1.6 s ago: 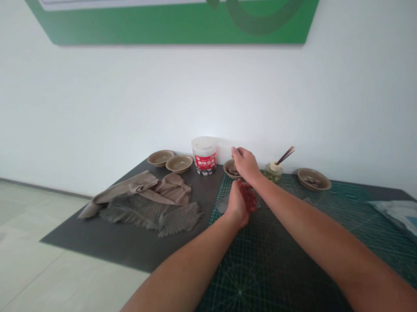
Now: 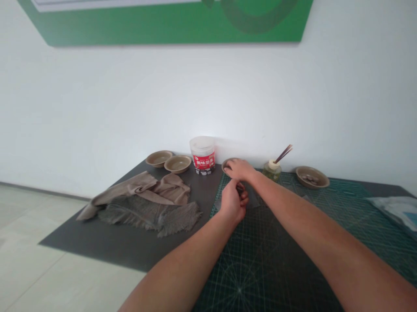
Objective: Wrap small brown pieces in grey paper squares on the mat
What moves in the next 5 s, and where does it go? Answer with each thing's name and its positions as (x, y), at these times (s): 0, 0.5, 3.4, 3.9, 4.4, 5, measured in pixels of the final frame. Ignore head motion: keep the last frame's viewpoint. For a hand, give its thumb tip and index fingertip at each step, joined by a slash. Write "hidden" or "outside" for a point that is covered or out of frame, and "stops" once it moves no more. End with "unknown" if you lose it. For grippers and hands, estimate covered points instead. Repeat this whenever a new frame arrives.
handful of small brown pieces: (240, 191) (241, 191) hidden hidden hidden (252, 198)
left hand: (241, 181)/(239, 186) (240, 180)/(240, 185) (230, 180)/(242, 179) unknown
right hand: (225, 169)/(226, 167) (224, 167)/(228, 169) (226, 194)/(228, 180) (228, 198)/(231, 176) (231, 195)/(236, 172) (229, 164)/(231, 163)

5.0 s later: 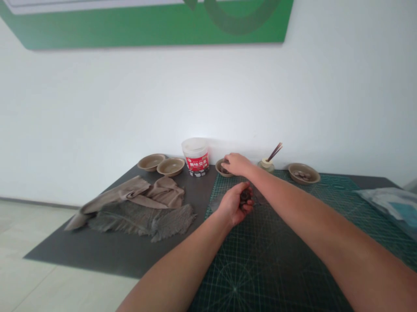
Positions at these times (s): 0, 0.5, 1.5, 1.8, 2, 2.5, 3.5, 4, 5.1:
handful of small brown pieces: (245, 197) (238, 190) (237, 189) (237, 189) (235, 188) (236, 188) (236, 188) (237, 189) (245, 197)
handful of small brown pieces: (225, 169) hidden hidden (224, 158) (227, 154) (228, 158) hidden hidden (228, 161)
left hand: (248, 182)/(247, 188) (239, 176)/(241, 183) (240, 177)/(240, 183) (239, 176)/(239, 182) (238, 175)/(238, 182) (238, 175)/(239, 181) (239, 175)/(239, 182) (239, 175)/(240, 182) (252, 183)/(251, 191)
right hand: (222, 165)/(224, 163) (218, 175)/(219, 172) (218, 166)/(221, 165) (219, 155)/(221, 156) (220, 150)/(220, 152) (223, 149)/(222, 153) (215, 167)/(220, 167) unknown

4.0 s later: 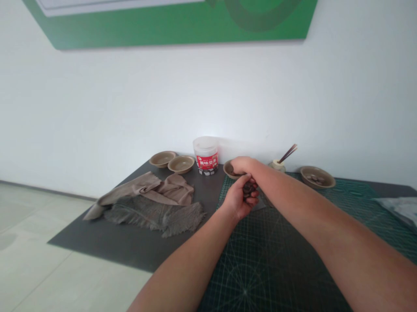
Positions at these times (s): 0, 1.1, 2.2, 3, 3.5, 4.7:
handful of small brown pieces: (248, 189) (257, 198) (256, 200) stops
left hand: (251, 175)/(251, 182) (265, 184)/(264, 192) (265, 186)/(264, 194) (266, 186)/(264, 194) (266, 186)/(265, 194) (269, 188)/(265, 195)

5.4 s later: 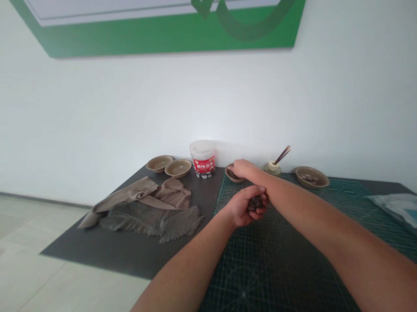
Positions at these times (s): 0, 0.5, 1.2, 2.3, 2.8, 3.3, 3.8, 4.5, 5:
handful of small brown pieces: (255, 203) (255, 203) (255, 203) (256, 204) (256, 204) (255, 203) (252, 198) (245, 192) (248, 193)
left hand: (264, 190)/(262, 197) (264, 189)/(262, 197) (265, 189)/(263, 198) (266, 190)/(264, 199) (266, 190)/(264, 199) (265, 190)/(263, 197) (258, 184)/(258, 192) (246, 177)/(247, 185) (248, 180)/(249, 186)
right hand: (228, 169)/(233, 170) (232, 174)/(234, 171) (233, 170)/(237, 168) (232, 172)/(235, 169) (231, 168)/(237, 166) (226, 174)/(232, 172) (228, 172)/(232, 171) (253, 200)/(250, 192) (247, 198)/(245, 189)

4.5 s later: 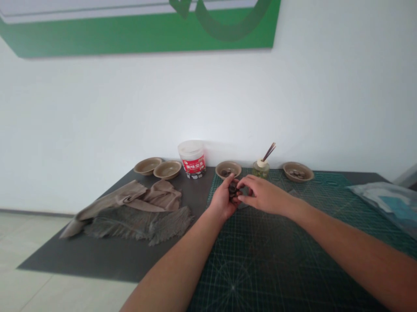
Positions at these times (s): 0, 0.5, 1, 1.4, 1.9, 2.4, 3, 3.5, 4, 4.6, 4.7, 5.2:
handful of small brown pieces: (234, 190) (236, 191) (236, 190) (231, 189) (226, 186) (227, 186) (229, 190) (233, 192) (228, 189) stops
left hand: (234, 176)/(236, 183) (237, 179)/(237, 184) (237, 180)/(238, 184) (231, 176)/(233, 181) (223, 175)/(226, 178) (224, 175)/(228, 178) (232, 180)/(233, 182) (235, 180)/(238, 183) (225, 176)/(230, 182) (224, 176)/(230, 183) (224, 177)/(230, 182) (229, 179)/(231, 183)
right hand: (240, 197)/(237, 190) (236, 196)/(233, 187) (236, 195)/(235, 189) (233, 183)/(232, 180) (229, 174)/(233, 173) (229, 172)/(232, 169) (231, 194)/(231, 190) (234, 190)/(231, 188) (231, 170)/(230, 168) (226, 177)/(223, 177) (227, 190)/(221, 187) (231, 192)/(228, 189)

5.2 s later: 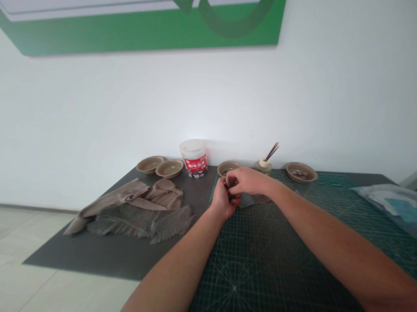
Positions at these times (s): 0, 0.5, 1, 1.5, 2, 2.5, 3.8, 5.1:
right hand: (233, 192)/(230, 189) (231, 185)/(227, 180) (231, 172)/(229, 170) (230, 189)/(224, 186) (231, 190)/(227, 185) (228, 170)/(228, 168) (228, 185)/(226, 181) (234, 194)/(224, 193)

